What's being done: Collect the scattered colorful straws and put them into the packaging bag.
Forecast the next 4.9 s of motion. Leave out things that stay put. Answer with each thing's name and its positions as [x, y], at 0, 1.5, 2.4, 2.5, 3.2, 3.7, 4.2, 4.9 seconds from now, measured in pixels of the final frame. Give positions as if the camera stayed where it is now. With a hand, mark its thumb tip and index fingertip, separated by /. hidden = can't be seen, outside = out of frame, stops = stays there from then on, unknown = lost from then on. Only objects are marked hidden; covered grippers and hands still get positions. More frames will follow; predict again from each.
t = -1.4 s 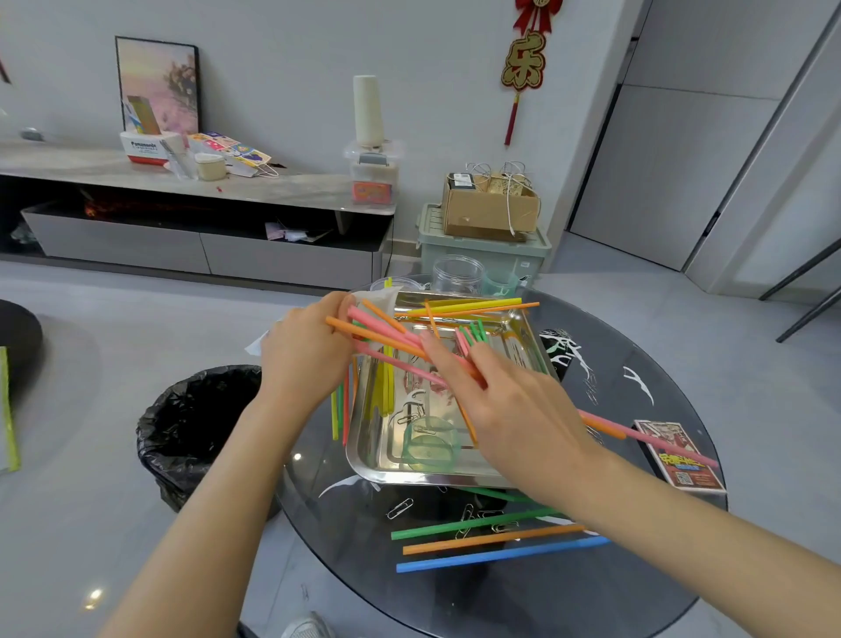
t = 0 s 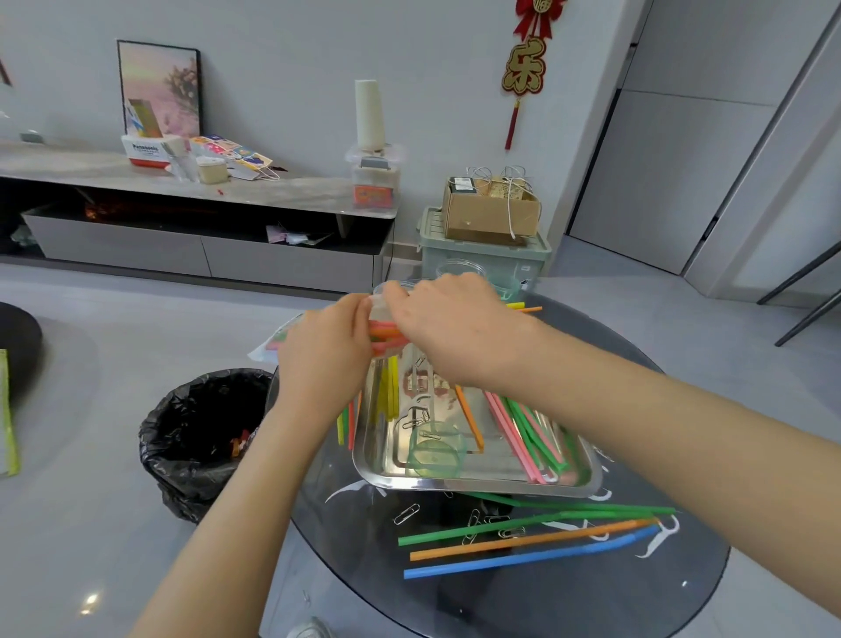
translucent plastic packaging bag: [282, 339] [276, 340] [387, 309] [391, 311] [397, 317] [404, 310] [334, 318] [291, 332]
bunch of pink and green straws: [515, 424] [515, 424] [503, 404] [505, 407] [545, 400] [518, 435] [535, 393] [430, 331]
left hand: [360, 295]/[369, 318] [359, 291]/[367, 310] [383, 290]/[391, 282] [386, 296]/[394, 288] [388, 296]/[401, 285] [384, 296]/[402, 297] [402, 306]/[413, 289] [375, 292]/[379, 303]
right hand: [431, 315]/[396, 284] [387, 299]/[405, 314] [484, 373]/[506, 352] [487, 384]/[509, 363] [503, 371]/[507, 395] [478, 404]/[482, 429] [472, 366]/[475, 377] [473, 276]/[428, 324]

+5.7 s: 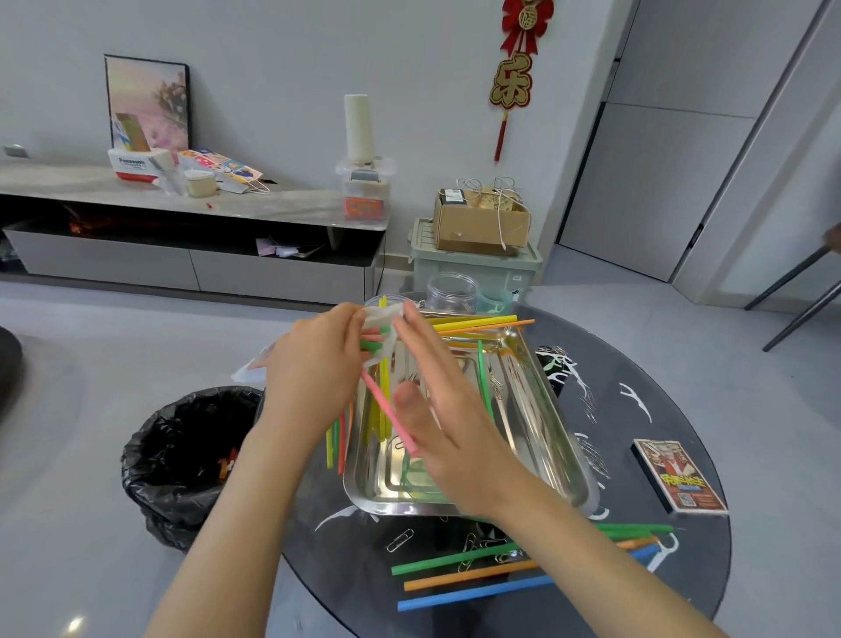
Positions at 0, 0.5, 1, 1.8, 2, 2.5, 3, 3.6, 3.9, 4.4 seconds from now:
translucent plastic packaging bag: [371, 329] [373, 334] [376, 344] [371, 330] [377, 335] [372, 336] [353, 329] [260, 366] [261, 362] [358, 332]
bunch of pink and green straws: [373, 366] [371, 362] [372, 350] [366, 332] [371, 338] [370, 340] hidden hidden hidden hidden
bunch of yellow and orange straws: [470, 324] [470, 324] [470, 324] [466, 327] [485, 324] [465, 343] [474, 370] [433, 333] [410, 323] [380, 346]
left hand: [354, 308]/[363, 324] [356, 311]/[362, 324] [359, 322]/[372, 324] [357, 312]/[368, 306] [363, 317]/[376, 314] [353, 319]/[368, 327] [336, 312]/[349, 330] [347, 315]/[359, 335] [351, 314]/[367, 327] [341, 315]/[353, 330]
right hand: [400, 379]/[393, 307] [393, 397]/[380, 377] [421, 338]/[415, 342] [474, 328]/[460, 319] [496, 329]/[473, 306] [486, 371]/[453, 311] [520, 453]/[476, 360] [430, 334]/[395, 315] [389, 334]/[368, 316] [404, 325]/[405, 330]

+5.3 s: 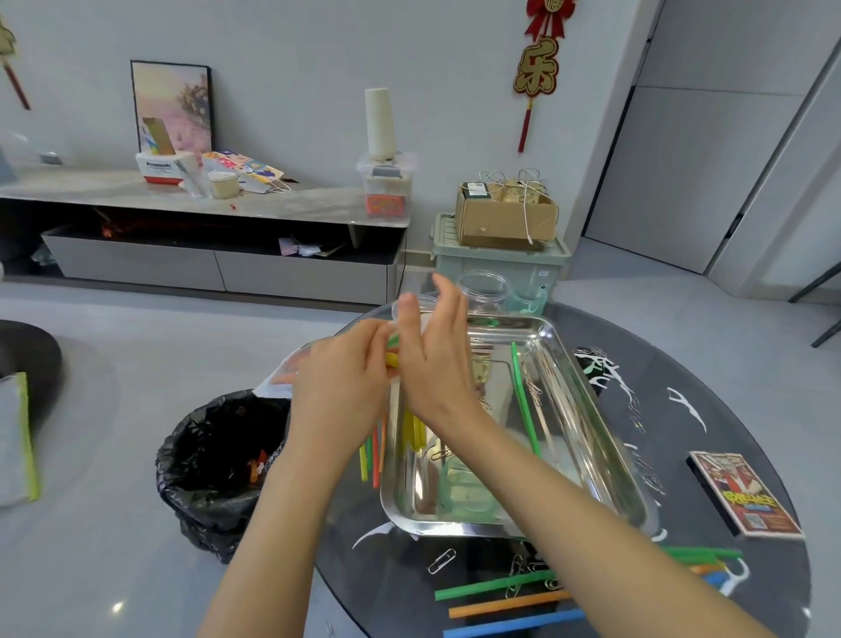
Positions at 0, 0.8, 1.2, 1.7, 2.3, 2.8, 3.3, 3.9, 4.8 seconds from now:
translucent plastic packaging bag: [285, 371] [376, 342] [366, 333] [397, 355] [365, 337] [343, 329] [343, 338] [365, 352] [351, 340]
bunch of yellow and orange straws: [393, 357] [371, 354] [359, 349] hidden hidden hidden hidden hidden hidden
orange straw: hidden [463, 379] [494, 404] [422, 345] [360, 349] hidden hidden hidden hidden
pair of yellow straws: [415, 428] [415, 428] [415, 428] [415, 428] [415, 428] [419, 361] [427, 359] [417, 392] [351, 352]
left hand: [380, 323]/[393, 342] [360, 322]/[378, 316] [346, 320]/[361, 316] [384, 333]/[403, 335] [346, 317]/[369, 316] [320, 312]/[342, 306] [320, 321]/[341, 316] [349, 336]/[367, 334] [333, 334]/[360, 349]
right hand: [404, 293]/[426, 274] [494, 419]/[468, 398] [558, 436]/[515, 397] [481, 370]/[455, 360] [404, 314]/[417, 290] [419, 362]/[421, 362] [469, 392]/[428, 360] [456, 404]/[413, 386] [379, 354]/[380, 337]

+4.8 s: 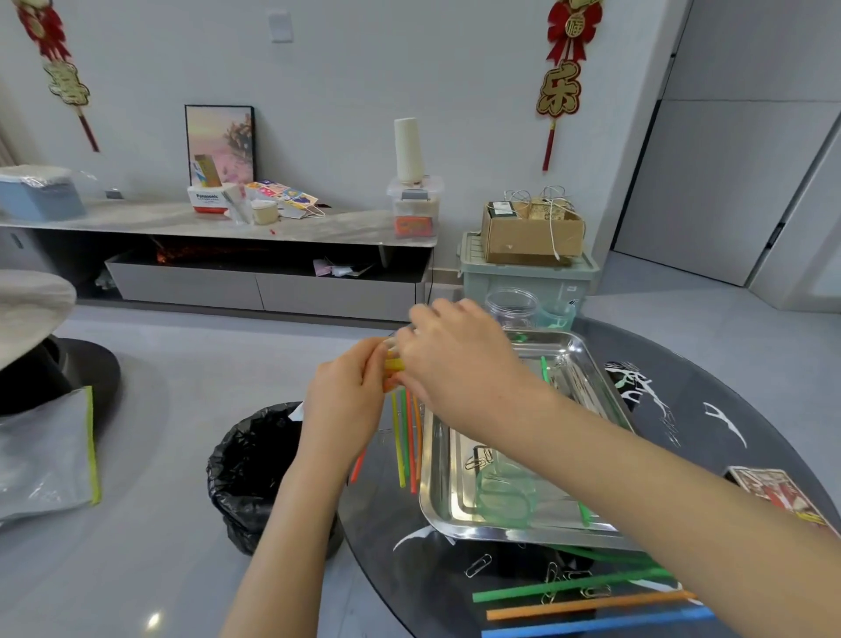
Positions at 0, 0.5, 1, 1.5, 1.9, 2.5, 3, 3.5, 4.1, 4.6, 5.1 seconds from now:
translucent plastic packaging bag: [392, 353] [401, 346] [441, 364] [462, 379] [444, 366] [434, 364] [421, 341] [392, 336] [357, 350] [294, 377] [294, 362]
pair of yellow straws: [396, 363] [393, 364] [440, 370] [478, 385] [455, 370] hidden hidden hidden hidden hidden hidden
green straw: [547, 375] [547, 375] [547, 375] [600, 441] [633, 397] [588, 414] [459, 371] [387, 367] [343, 360] hidden hidden
left hand: [376, 348]/[401, 361] [379, 334]/[401, 338] [424, 343]/[442, 336] [455, 364]/[470, 356] [429, 349]/[442, 345] [423, 348]/[435, 350] [398, 339]/[422, 337] [369, 336]/[393, 335] [335, 337]/[359, 332] [264, 362]/[290, 356] [267, 347]/[290, 341]
right hand: [418, 366]/[419, 350] [397, 346]/[421, 290] [573, 424]/[578, 410] [576, 436]/[567, 415] [576, 405]/[552, 399] [541, 417]/[514, 408] [486, 349]/[416, 361] [389, 392]/[371, 357] [369, 352]/[365, 350] [392, 408]/[416, 406] [402, 396]/[402, 387]

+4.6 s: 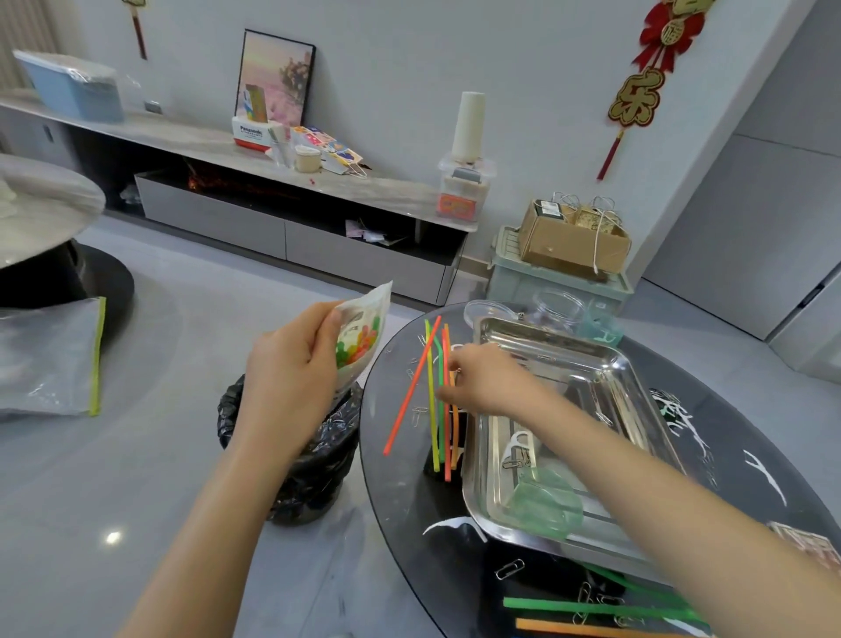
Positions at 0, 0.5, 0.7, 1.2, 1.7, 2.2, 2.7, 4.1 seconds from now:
translucent plastic packaging bag: [357, 333] [359, 318] [360, 325] [357, 328] [396, 340] [393, 336] [410, 342] [374, 352]
pair of red and green straws: [445, 399] [445, 398] [447, 401] [470, 375] [515, 388] [550, 443] [479, 354] [372, 330]
left hand: [331, 310]/[355, 310] [336, 296]/[356, 295] [337, 299]/[357, 298] [330, 306]/[350, 306] [376, 320]/[389, 322] [371, 321]/[386, 320] [389, 324]/[401, 331] [350, 321]/[366, 349]
right hand: [437, 386]/[462, 390] [441, 376]/[440, 367] [439, 374]/[438, 364] [466, 358]/[471, 364] [502, 381]/[464, 377] [523, 433]/[479, 428] [459, 351]/[417, 351] [376, 313]/[357, 312]

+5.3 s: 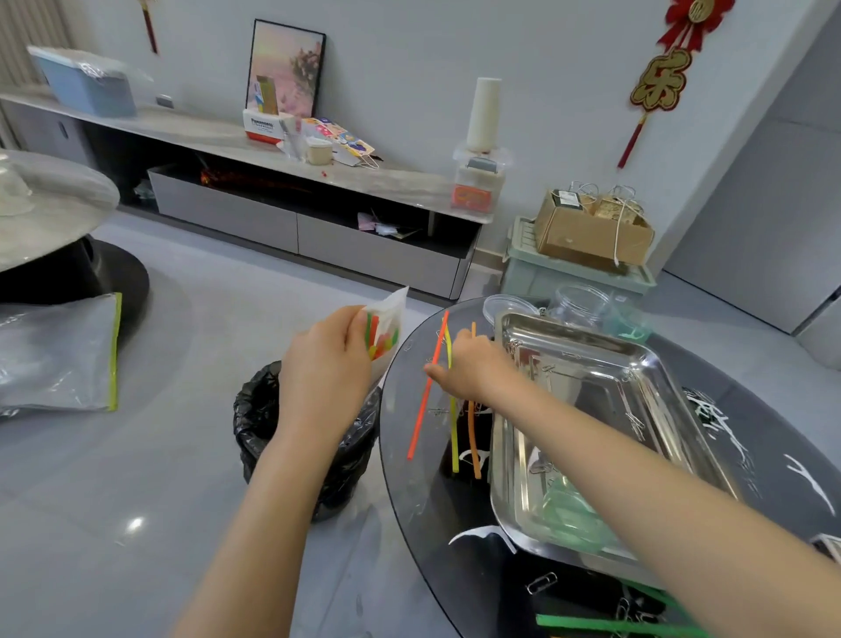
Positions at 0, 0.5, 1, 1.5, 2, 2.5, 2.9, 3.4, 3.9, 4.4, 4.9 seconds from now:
translucent plastic packaging bag: [382, 330] [390, 318] [395, 324] [422, 337] [456, 357] [449, 358] [423, 342] [453, 358] [451, 332] [456, 337] [455, 324]
bunch of red, yellow and orange straws: [452, 393] [462, 396] [496, 366] [573, 432] [571, 392] [542, 375] [538, 337] [516, 358] [497, 365] [453, 341] hidden
left hand: [355, 309]/[372, 320] [358, 297]/[378, 301] [365, 303]/[383, 311] [400, 321]/[416, 331] [447, 341]/[451, 345] [432, 343]/[445, 335] [403, 325]/[414, 328] [443, 334]/[461, 331] [433, 317]/[447, 323] [437, 318]/[456, 327] [428, 317]/[452, 327]
right hand: [428, 360]/[463, 341] [452, 379]/[472, 350] [481, 341]/[478, 338] [553, 419]/[504, 374] [547, 372]/[505, 372] [522, 355]/[480, 354] [523, 320]/[484, 318] [470, 349]/[489, 352] [546, 344]/[516, 359] [487, 315]/[484, 290] [451, 397]/[441, 337]

